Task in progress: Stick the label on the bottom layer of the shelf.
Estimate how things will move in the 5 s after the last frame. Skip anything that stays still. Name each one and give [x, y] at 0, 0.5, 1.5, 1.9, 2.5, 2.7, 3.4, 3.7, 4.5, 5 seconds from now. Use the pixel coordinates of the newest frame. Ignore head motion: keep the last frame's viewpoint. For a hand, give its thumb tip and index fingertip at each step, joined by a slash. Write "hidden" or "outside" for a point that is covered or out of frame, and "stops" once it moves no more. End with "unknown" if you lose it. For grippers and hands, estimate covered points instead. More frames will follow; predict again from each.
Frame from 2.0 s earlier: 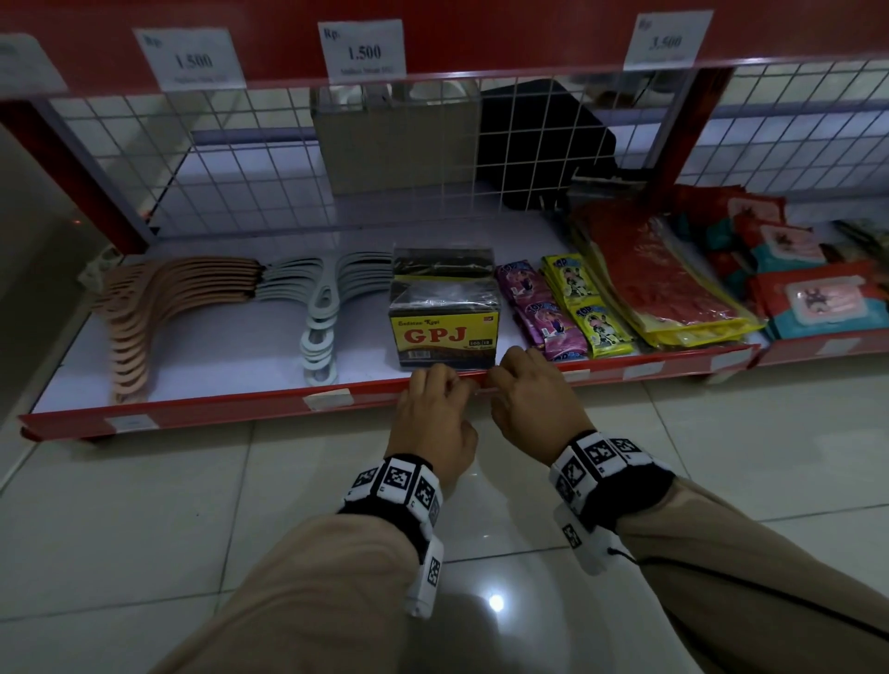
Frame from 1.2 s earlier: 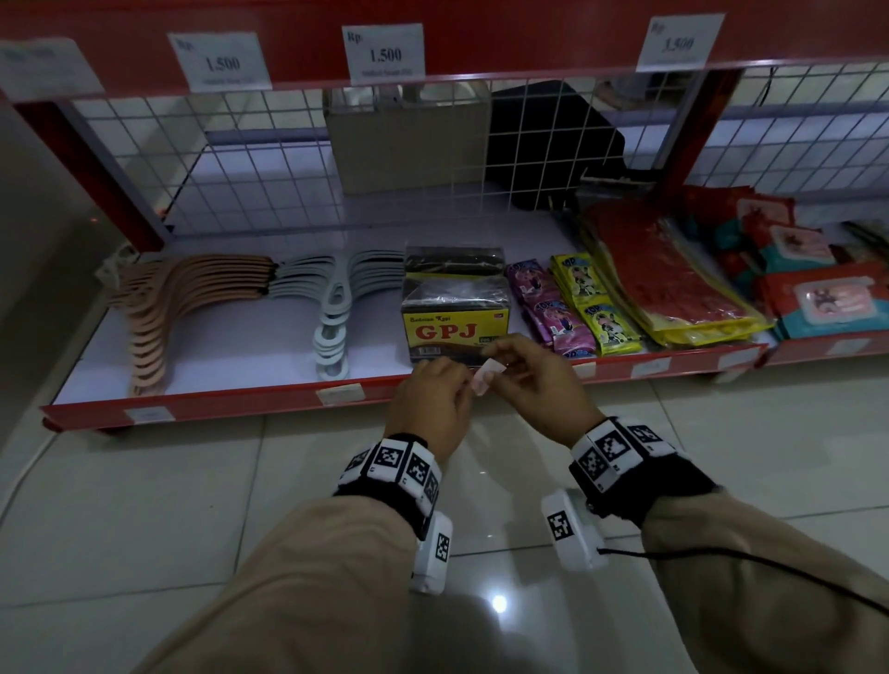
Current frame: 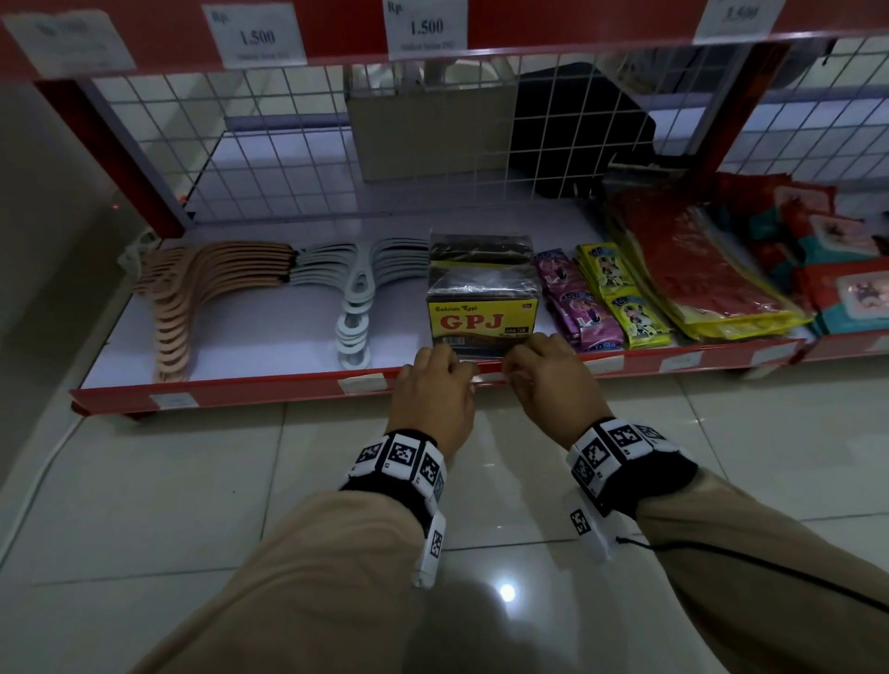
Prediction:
small white price label: [604, 364] [604, 364] [604, 364] [604, 364] [610, 358] [612, 355] [618, 348] [607, 360] [620, 367] [620, 367]
left hand: [469, 383]/[469, 367] [464, 387]/[471, 367] [552, 413]/[560, 374] [574, 400]/[588, 365] [580, 406]/[582, 365] [583, 406]/[581, 371] [587, 360]/[575, 354] [573, 362]/[572, 361] [585, 384]/[589, 354] [577, 385]/[589, 357]
right hand: [516, 373]/[509, 369] [516, 375]/[512, 372] [615, 398]/[612, 365] [630, 392]/[616, 364] [624, 397]/[623, 374] [619, 391]/[618, 377] [602, 366]/[614, 346] [610, 361]/[604, 355] [637, 376]/[627, 359] [640, 373]/[635, 367]

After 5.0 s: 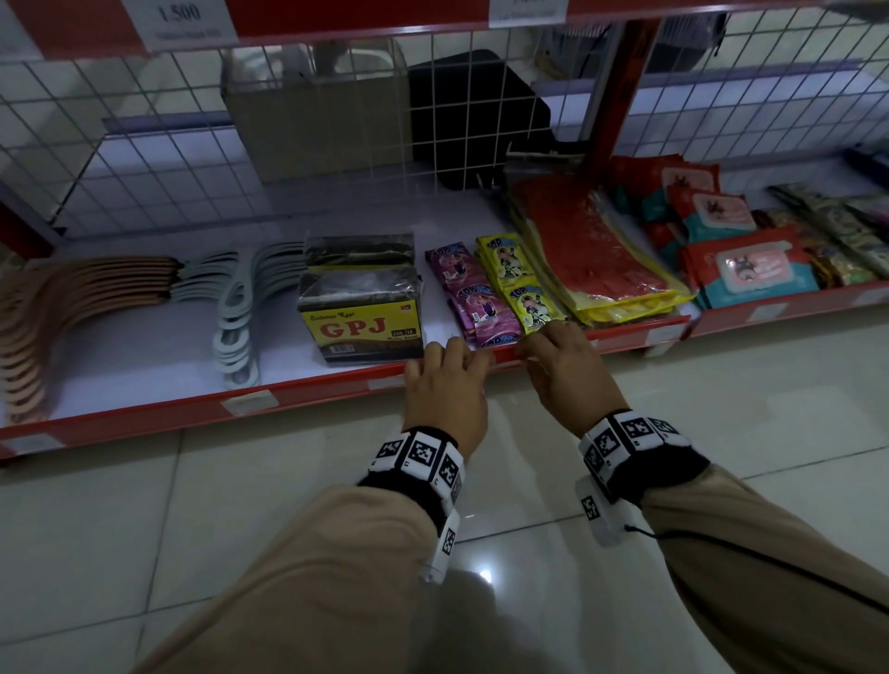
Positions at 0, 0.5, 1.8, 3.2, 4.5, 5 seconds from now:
small white price label: [583, 347] [583, 347] [583, 347] [570, 345] [569, 349] [565, 352]
left hand: [473, 382]/[484, 352] [469, 388]/[483, 356] [549, 387]/[563, 344] [552, 346]/[549, 338] [559, 366]/[547, 350] [553, 370]/[555, 342]
right hand: [535, 363]/[530, 359] [538, 364]/[530, 360] [597, 367]/[587, 347] [591, 342]/[583, 331] [595, 353]/[590, 349] [599, 364]/[592, 348]

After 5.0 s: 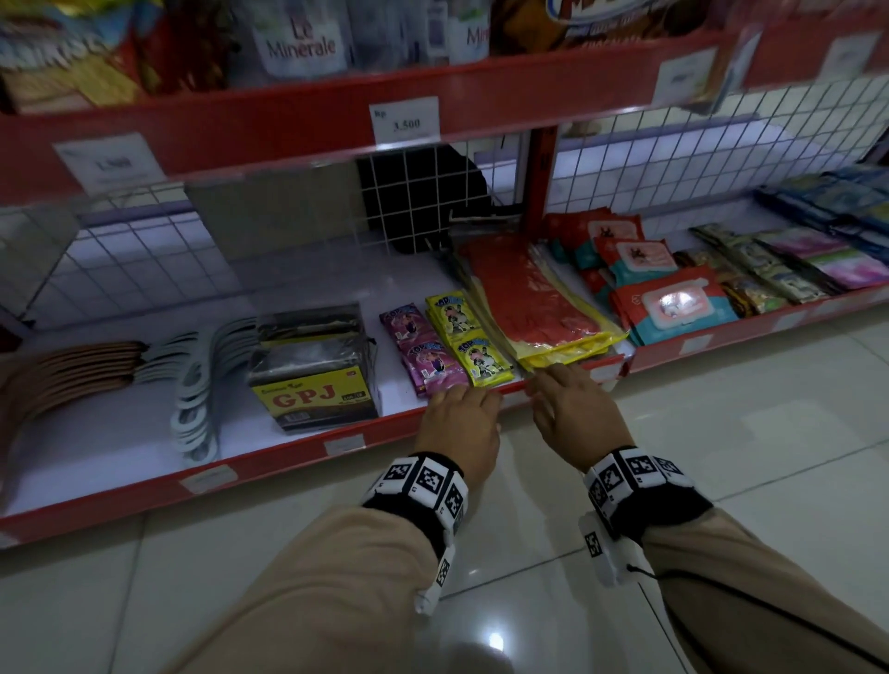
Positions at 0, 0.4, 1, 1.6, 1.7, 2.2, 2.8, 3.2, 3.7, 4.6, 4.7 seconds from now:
white 1.000 price label: [683, 76] [683, 76] [683, 76] [683, 76] [683, 76] hidden hidden hidden [661, 24] [628, 84] [627, 97]
left hand: [497, 419]/[499, 391] [466, 367]/[468, 335] [385, 146]/[375, 134] [351, 124]/[347, 120] [384, 131]/[379, 122] [606, 112]/[595, 57] [623, 110]/[609, 54] [626, 96]/[627, 67] [677, 32]/[641, 32] [663, 63]/[639, 40] [651, 67]/[631, 63]
right hand: [542, 409]/[534, 394] [506, 342]/[503, 328] [438, 146]/[435, 131] [479, 133]/[477, 121] [517, 131]/[514, 118] [656, 109]/[663, 60] [655, 95]/[678, 47] [683, 85]/[685, 47] outside [703, 29]/[696, 26] [701, 42]/[692, 30]

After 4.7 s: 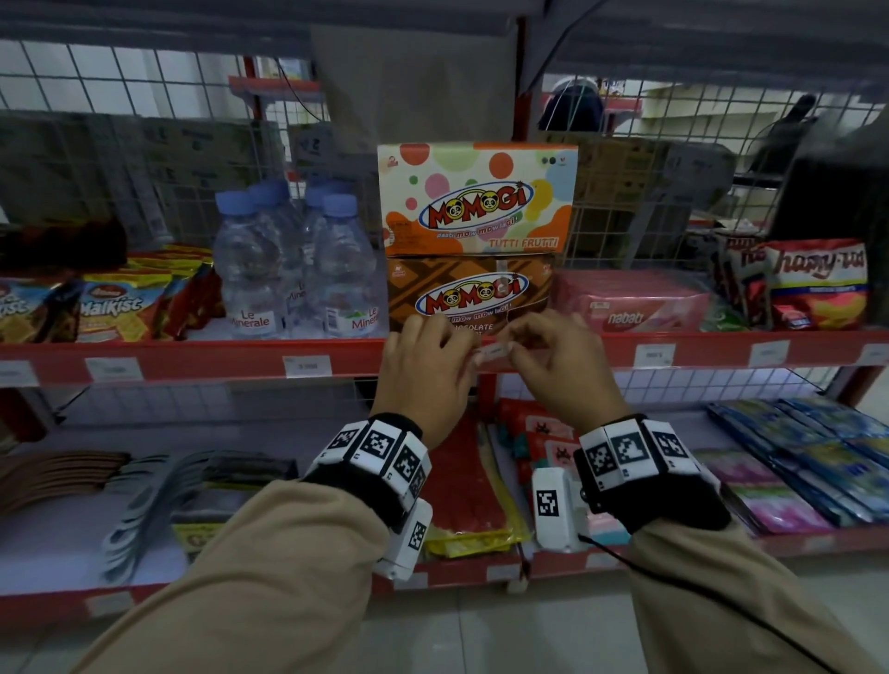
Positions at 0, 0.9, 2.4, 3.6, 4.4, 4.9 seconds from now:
small white price label: [503, 571] [503, 571] [503, 571] [503, 571] [504, 547] [479, 566]
left hand: [474, 355]/[466, 347] [470, 354]/[466, 346] [471, 619]/[476, 554] [470, 626]/[480, 571] [480, 593]/[475, 561] [471, 569]/[467, 570]
right hand: [506, 345]/[500, 337] [523, 361]/[514, 345] [506, 604]/[518, 555] [514, 603]/[503, 577] [514, 548]/[517, 537] [488, 576]/[494, 549]

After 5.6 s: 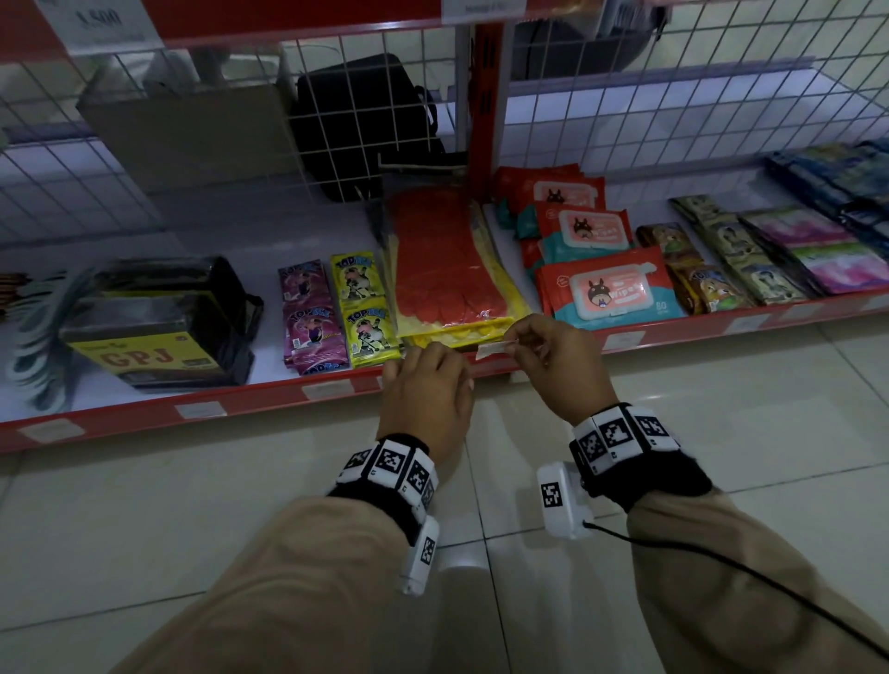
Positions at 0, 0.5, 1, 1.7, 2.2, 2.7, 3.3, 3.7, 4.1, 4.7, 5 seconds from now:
small white price label: [493, 349] [483, 360] [482, 368] [482, 368] [483, 368] [483, 368] [483, 368] [483, 368] hidden hidden hidden
left hand: [464, 379]/[463, 373] [463, 385]/[459, 357] [465, 378]/[459, 362] [462, 392]/[460, 355] [455, 406]/[461, 360] [500, 322]/[494, 294] outside outside outside [790, 5]/outside [789, 3]/outside
right hand: [514, 345]/[508, 341] [503, 362]/[496, 353] [505, 370]/[502, 367] [509, 370]/[506, 359] [513, 382]/[509, 357] [549, 305]/[546, 269] outside outside outside outside outside

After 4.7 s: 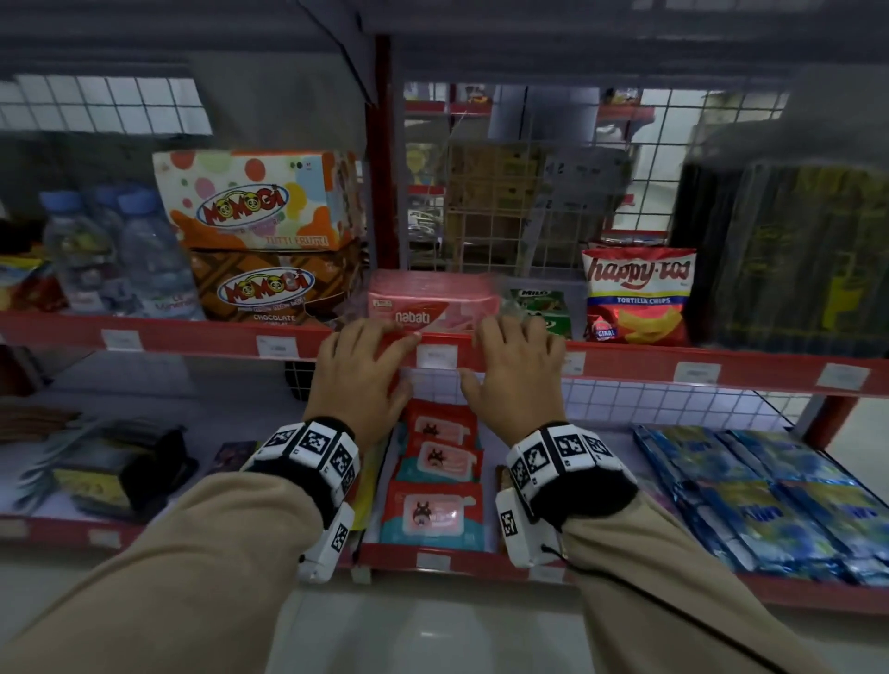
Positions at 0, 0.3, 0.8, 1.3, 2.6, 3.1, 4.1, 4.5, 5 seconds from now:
small white price label: [438, 357] [438, 357] [421, 359] [430, 325] [427, 359] stops
small white price label: [571, 363] [571, 363] [571, 363] [571, 363] [571, 363] [571, 363] [571, 363] [565, 364] [558, 329]
left hand: [407, 377]/[408, 341] [407, 376]/[408, 342] [409, 379]/[407, 349] [411, 334]/[407, 335] [409, 349]/[407, 341] [413, 358]/[412, 331] [511, 384]/[529, 347] [527, 380]/[531, 350] [537, 340]/[526, 339]
right hand: [464, 371]/[481, 338] [445, 358]/[441, 338] [427, 367]/[433, 343] [424, 332]/[437, 314] [443, 354]/[445, 344] [457, 361]/[456, 343] [568, 369]/[558, 346] [552, 364]/[553, 357] [559, 339]/[570, 320]

